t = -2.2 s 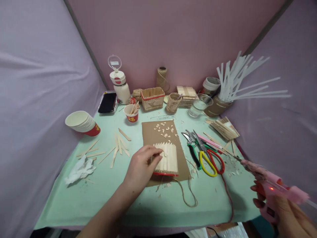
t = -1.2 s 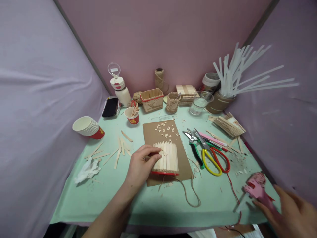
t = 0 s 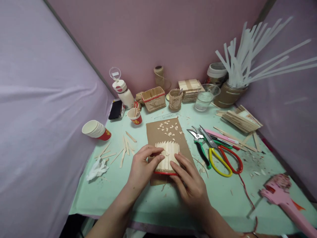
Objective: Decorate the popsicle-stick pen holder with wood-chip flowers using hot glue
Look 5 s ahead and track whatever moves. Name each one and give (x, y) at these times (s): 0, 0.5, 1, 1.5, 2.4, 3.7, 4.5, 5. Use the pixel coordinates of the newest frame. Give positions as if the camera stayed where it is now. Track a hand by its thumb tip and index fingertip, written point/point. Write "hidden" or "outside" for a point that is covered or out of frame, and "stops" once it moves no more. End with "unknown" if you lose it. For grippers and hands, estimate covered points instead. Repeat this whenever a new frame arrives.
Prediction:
popsicle-stick pen holder: (167, 159) (167, 159) (167, 158) (167, 159) (167, 159) (165, 164) (160, 160) (159, 160)
left hand: (162, 155)/(163, 150) (157, 161)/(163, 153) (160, 162)/(165, 153) (162, 165)/(167, 154) (162, 166)/(161, 150) (167, 185)/(157, 144) (154, 179)/(151, 138) (131, 143)/(140, 124)
right hand: (176, 174)/(170, 163) (176, 174)/(170, 163) (176, 174)/(171, 163) (176, 174)/(171, 163) (177, 174)/(171, 163) (173, 182)/(176, 164) (196, 163)/(195, 153) (200, 105)/(199, 102)

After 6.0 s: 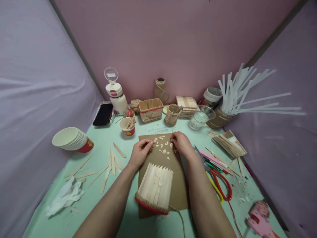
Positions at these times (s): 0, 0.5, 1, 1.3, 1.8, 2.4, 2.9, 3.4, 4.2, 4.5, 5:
small wood chip petal: (171, 139) (156, 140) (155, 140) (155, 139) (164, 136) hidden hidden hidden hidden hidden hidden
small wood chip petal: hidden hidden hidden hidden hidden hidden hidden (160, 138) (152, 141) stops
left hand: (154, 142)/(154, 144) (157, 144)/(155, 143) (155, 145)/(156, 145) (155, 145)/(156, 143) (152, 141)/(152, 141) (151, 141)/(152, 140) (151, 141)/(152, 140) (151, 141)/(151, 140) (151, 141)/(151, 139) (151, 140)/(149, 138) (151, 140)/(149, 140)
right hand: (173, 139)/(171, 141) (158, 142)/(157, 143) (156, 143)/(155, 143) (156, 144)/(155, 146) (166, 136)/(164, 137) (161, 137)/(160, 139) (161, 135)/(162, 138) (160, 137)/(160, 139) (152, 139)/(152, 139) (151, 139)/(154, 136) (153, 138)/(154, 135)

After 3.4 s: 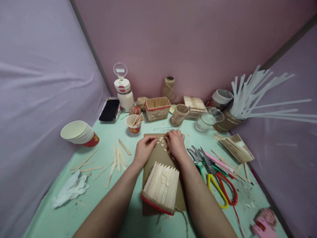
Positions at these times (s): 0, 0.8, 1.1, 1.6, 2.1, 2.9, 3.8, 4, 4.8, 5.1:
small wood chip petal: (165, 137) (158, 139) (157, 139) (158, 139) (172, 140) hidden hidden hidden hidden hidden
small wood chip petal: hidden hidden hidden hidden hidden (166, 142) (158, 140) stops
right hand: (166, 136)/(165, 138) (158, 137)/(159, 138) (158, 137)/(160, 135) (160, 137)/(161, 134) (176, 141)/(173, 141) (168, 142)/(167, 145) (159, 138)/(160, 134) stops

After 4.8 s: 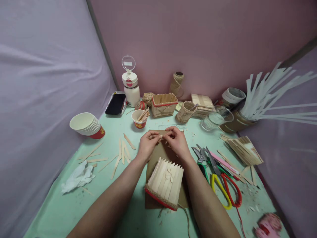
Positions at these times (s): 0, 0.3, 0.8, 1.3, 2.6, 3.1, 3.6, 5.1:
small wood chip petal: (161, 136) (162, 136) (165, 139) (168, 143) hidden hidden hidden hidden
small wood chip petal: (162, 136) (163, 135) (170, 139) (182, 145) (185, 143) (191, 144) (203, 141) (207, 141)
left hand: (162, 135)/(159, 133) (163, 135)/(159, 134) (164, 140)/(167, 138) (167, 144)/(171, 144) (169, 142)/(171, 142) (176, 143)/(178, 142) (183, 138)/(184, 139) (183, 139)/(182, 141)
right hand: (164, 135)/(166, 131) (164, 134)/(166, 131) (173, 139)/(171, 140) (185, 147)/(182, 148) (188, 144)/(186, 144) (193, 144)/(190, 143) (205, 142)/(203, 140) (209, 143)/(205, 141)

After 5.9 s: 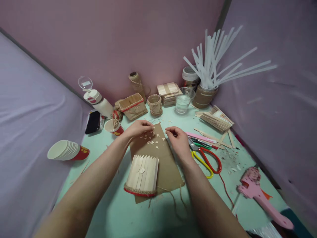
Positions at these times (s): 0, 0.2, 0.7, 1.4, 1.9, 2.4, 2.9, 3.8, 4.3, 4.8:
small wood chip petal: (166, 130) (158, 135) (153, 140) (154, 140) (154, 140) (153, 139) (154, 137) hidden hidden hidden
small wood chip petal: (154, 126) (150, 134) (151, 140) (153, 141) (153, 140) (152, 140) (152, 140) (146, 136) stops
small wood chip petal: hidden hidden hidden hidden hidden hidden hidden hidden (150, 143) (153, 137)
left hand: (155, 129)/(154, 130) (152, 135)/(151, 133) (153, 139)/(152, 138) (154, 140)/(154, 138) (154, 140)/(153, 137) (154, 141)/(153, 136) (154, 141)/(151, 137) (147, 136)/(146, 135) stops
right hand: (167, 131)/(165, 130) (160, 136)/(159, 135) (154, 140)/(154, 140) (155, 140)/(155, 140) (155, 139)/(155, 140) (154, 139)/(154, 139) (154, 138)/(154, 140) (154, 141)/(154, 142) (151, 143)/(151, 143) (154, 139)/(154, 140)

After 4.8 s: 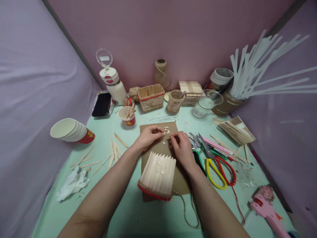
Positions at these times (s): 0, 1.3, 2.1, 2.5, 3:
small wood chip petal: (164, 134) (169, 137) stops
left hand: (167, 134)/(165, 133) (172, 137)/(170, 136) stops

